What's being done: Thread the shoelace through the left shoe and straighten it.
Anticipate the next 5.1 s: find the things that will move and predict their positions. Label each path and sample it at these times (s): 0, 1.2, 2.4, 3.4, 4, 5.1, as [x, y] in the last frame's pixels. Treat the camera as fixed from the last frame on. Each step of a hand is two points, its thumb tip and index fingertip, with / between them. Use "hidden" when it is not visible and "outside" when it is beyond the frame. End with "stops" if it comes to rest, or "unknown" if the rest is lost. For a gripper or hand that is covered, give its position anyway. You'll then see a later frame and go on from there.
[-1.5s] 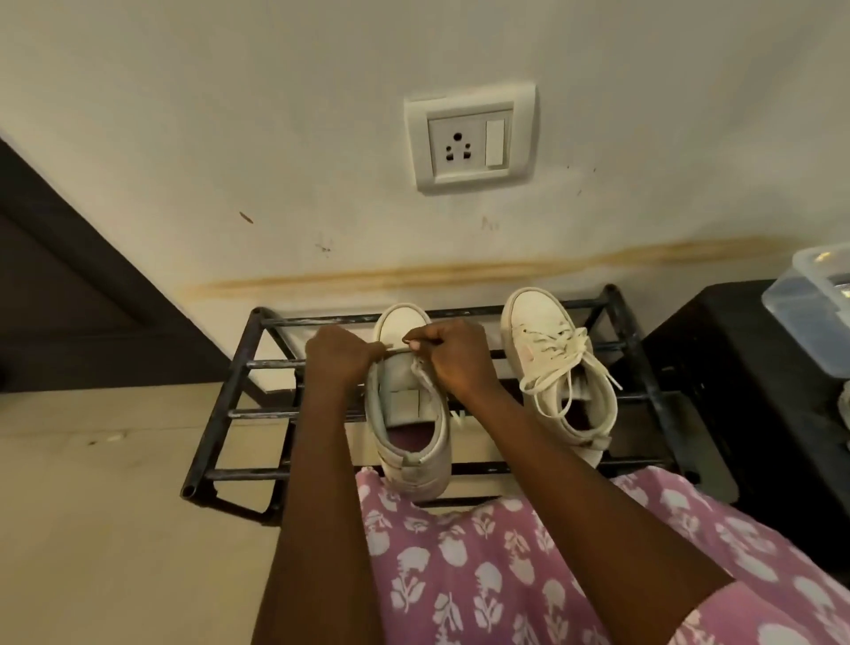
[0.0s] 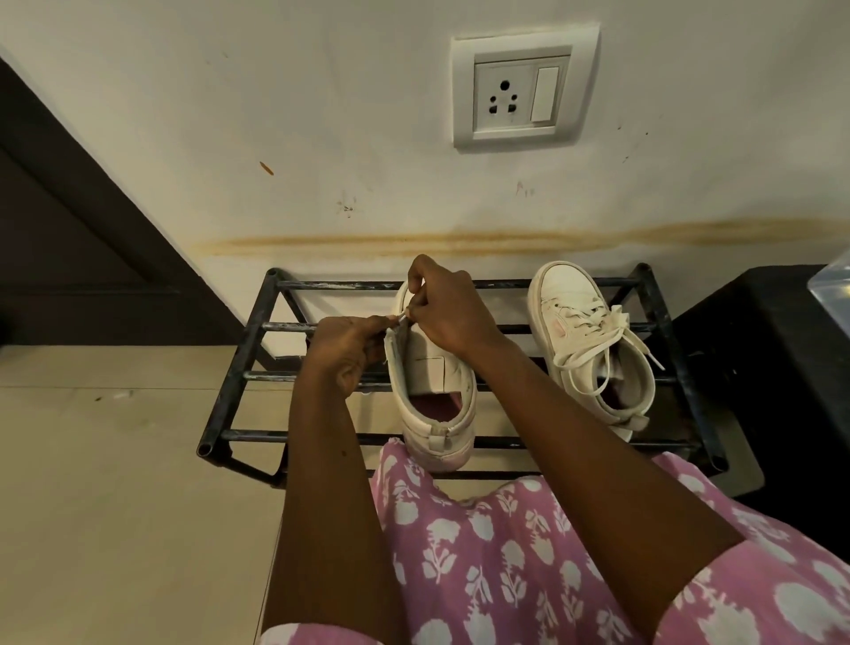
white shoelace: [401, 318] [405, 318] [360, 341] [378, 331] [367, 331] [401, 325]
left hand: [393, 321]/[394, 324] [388, 338]/[394, 330] [286, 345]/[286, 339] [292, 333]/[283, 316] [285, 341]/[277, 352] unknown
right hand: [424, 306]/[410, 292] [423, 299]/[416, 291] [432, 332]/[455, 341] [433, 333]/[456, 330] [433, 332]/[456, 340] [436, 334]/[458, 339]

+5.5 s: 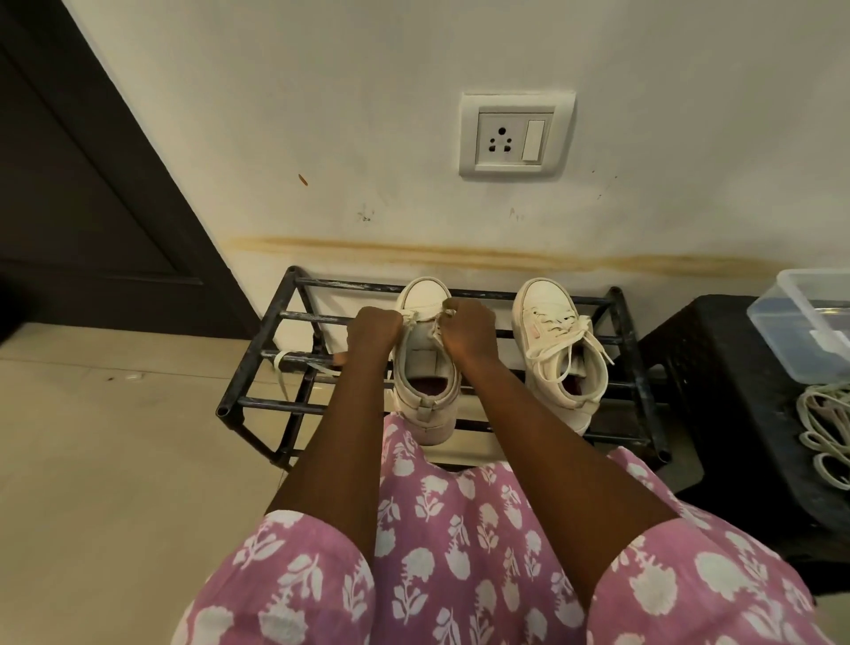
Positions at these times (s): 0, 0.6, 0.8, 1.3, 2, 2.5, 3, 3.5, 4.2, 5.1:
white shoelace: [414, 318] [402, 318] [397, 310] [408, 282] [423, 255] [500, 204] [420, 234] [399, 251] [454, 241] [387, 322]
left hand: [384, 322]/[379, 323] [395, 320]/[392, 330] [401, 318]/[390, 330] [408, 252]/[414, 249] [350, 314]/[353, 318] [486, 189]/[489, 199] [374, 244]/[378, 240] [302, 287]/[302, 286] [424, 204]/[434, 206] [370, 180]/[380, 181]
right hand: [447, 313]/[444, 304] [412, 310]/[413, 313] [407, 312]/[402, 311] [407, 236]/[411, 226] [503, 160]/[501, 152] [482, 161]/[486, 167] [518, 188]/[519, 212] [527, 229]/[541, 193] [464, 215]/[465, 201] [430, 317]/[447, 315]

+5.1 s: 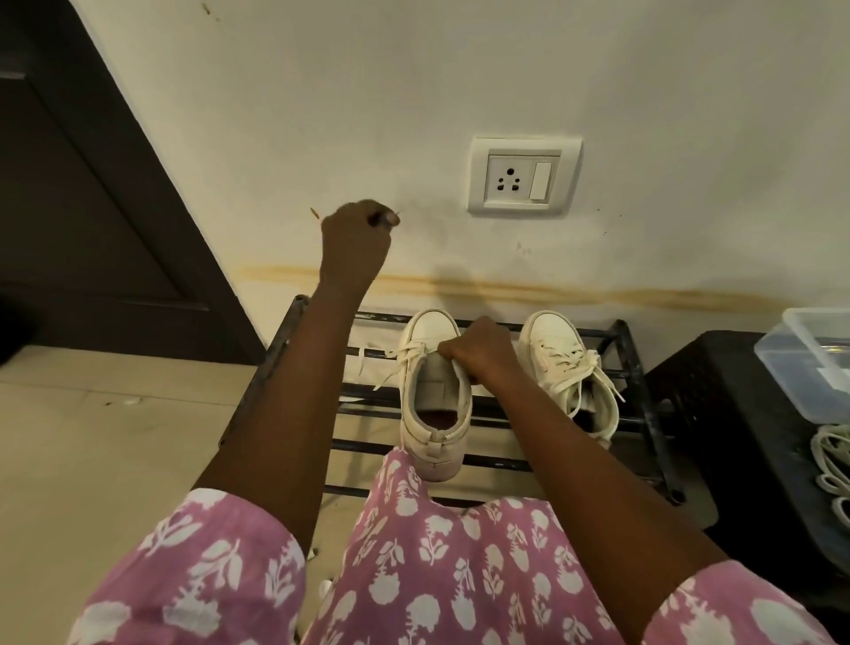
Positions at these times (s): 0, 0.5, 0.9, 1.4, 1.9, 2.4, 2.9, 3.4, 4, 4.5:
white sneaker: [434, 395] [469, 399] [477, 400] [479, 400] [471, 400] stops
white shoelace: [396, 355] [366, 350] [376, 347] [380, 347] [378, 344] [377, 346] [377, 347] [497, 344] [509, 355] [511, 351]
left hand: [382, 217]/[392, 217] [473, 357]/[462, 336] [483, 352]/[451, 329] [481, 350]/[441, 328] [459, 349]/[425, 329] [466, 352]/[427, 329] [472, 352]/[431, 329] [473, 350]/[467, 341] [460, 351]/[470, 346] [467, 353]/[445, 329]
right hand: [438, 350]/[454, 348] [494, 355]/[504, 356] [504, 357]/[499, 358] [503, 358]/[500, 357] [489, 355]/[482, 354] [490, 359]/[485, 356] [485, 354]/[482, 355] [536, 319]/[540, 315] [534, 298]/[526, 292] [563, 326]/[563, 326]

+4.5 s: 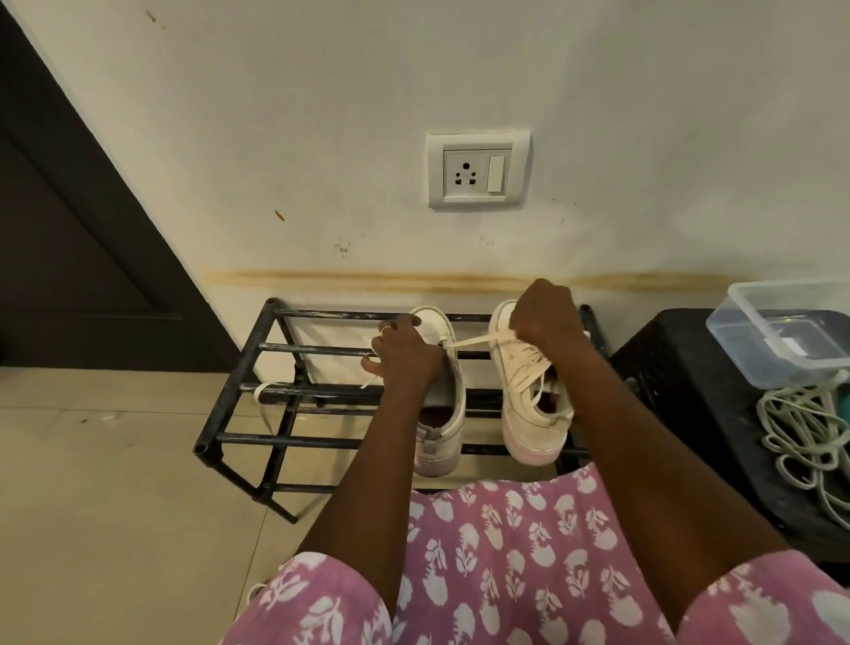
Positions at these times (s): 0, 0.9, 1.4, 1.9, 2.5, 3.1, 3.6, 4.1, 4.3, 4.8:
white sneaker: [440, 394] [418, 384] [411, 383] [403, 381] [398, 380] [401, 382] [398, 382] [397, 395] [396, 393] [398, 383]
white shoelace: [478, 339] [430, 340] [466, 339] [419, 336] [415, 337] [417, 341] [385, 339] [359, 356] [357, 341] [376, 303]
left hand: [436, 344]/[414, 322] [388, 338]/[375, 339] [386, 333]/[382, 337] [371, 320]/[378, 329] [367, 333]/[366, 342] [350, 346]/[354, 342] [356, 354]/[350, 366] [352, 360]/[353, 364] [354, 355]/[355, 363] [376, 277]/[374, 275]
right hand: [526, 312]/[527, 312] [443, 339]/[443, 338] [542, 312]/[549, 308] [429, 337]/[422, 333] [425, 335]/[429, 348] [436, 344]/[433, 354] [423, 321]/[406, 315] [374, 336]/[373, 327] [376, 330]/[372, 321] [375, 260]/[371, 254]

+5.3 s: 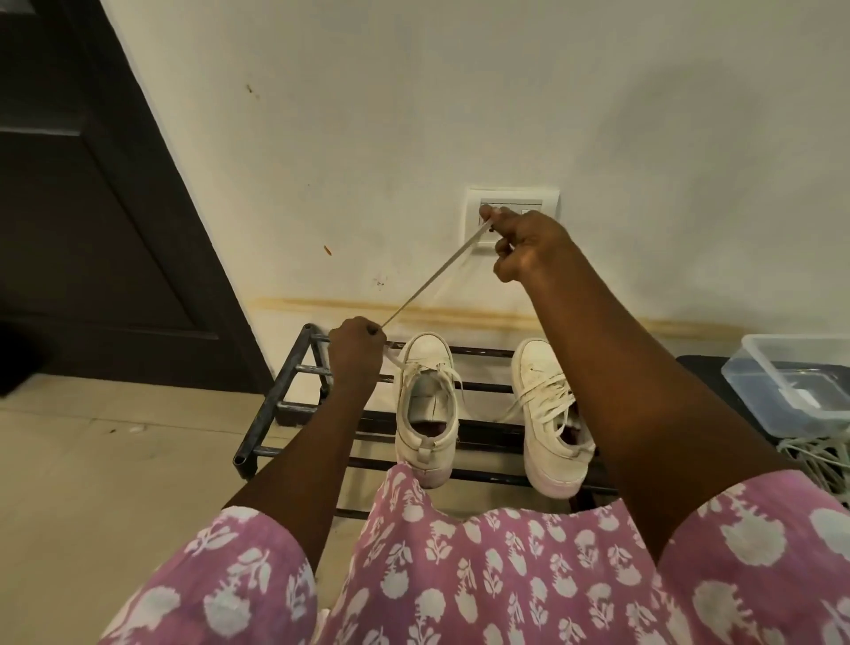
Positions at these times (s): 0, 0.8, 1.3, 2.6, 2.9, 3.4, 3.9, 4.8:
white shoelace: [425, 286] [478, 254] [436, 267] [403, 361] [434, 316] [428, 364] [450, 368] [457, 369]
left hand: [376, 329]/[378, 331] [488, 258]/[483, 266] [398, 284]/[406, 289] [430, 303]/[439, 318] [420, 315]/[430, 323] [425, 354]/[427, 357] [440, 372]/[433, 377] [443, 364]/[439, 367]
right hand: [485, 223]/[487, 211] [478, 236]/[491, 229] [495, 248]/[493, 239] [442, 294]/[444, 294] [450, 312]/[450, 308] [434, 358]/[452, 352] [462, 374]/[457, 375] [481, 367]/[471, 363]

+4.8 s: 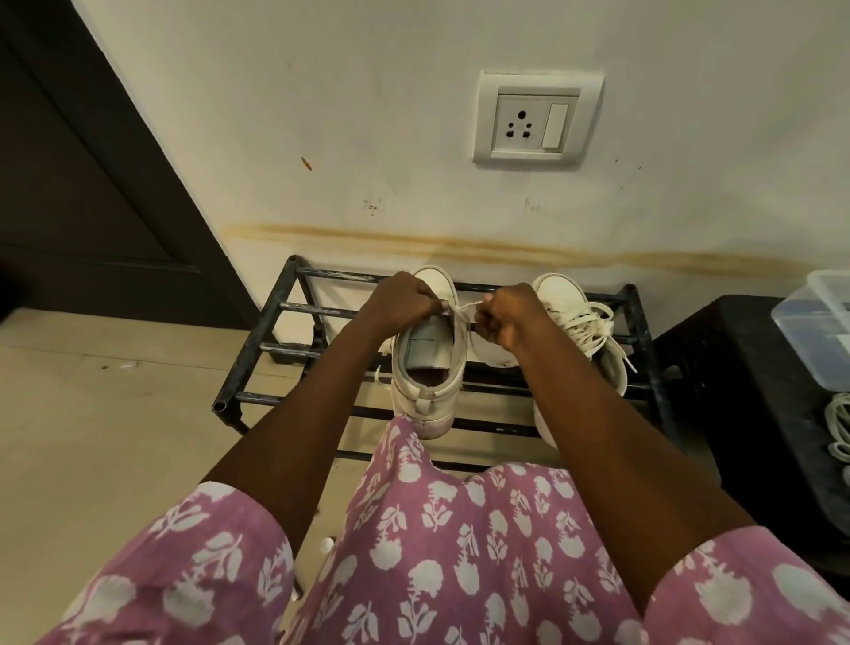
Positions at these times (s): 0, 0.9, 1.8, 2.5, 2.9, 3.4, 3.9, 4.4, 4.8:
white shoelace: [462, 309] [452, 311] [464, 317] [488, 323] [447, 311] [453, 316] [449, 312] [453, 312] [474, 281]
left hand: [446, 303]/[441, 307] [443, 301]/[438, 306] [437, 295]/[433, 306] [415, 301]/[418, 297] [436, 306]/[434, 307] [426, 311]/[433, 307] [428, 311]/[427, 296] [429, 308]/[444, 289] [423, 302]/[445, 285]
right hand: [490, 307]/[479, 303] [459, 317]/[454, 308] [464, 320]/[461, 308] [543, 300]/[550, 284] [458, 319]/[454, 309] [466, 327]/[472, 331] [452, 300]/[453, 317] [472, 319]/[469, 310] [474, 259]/[490, 254]

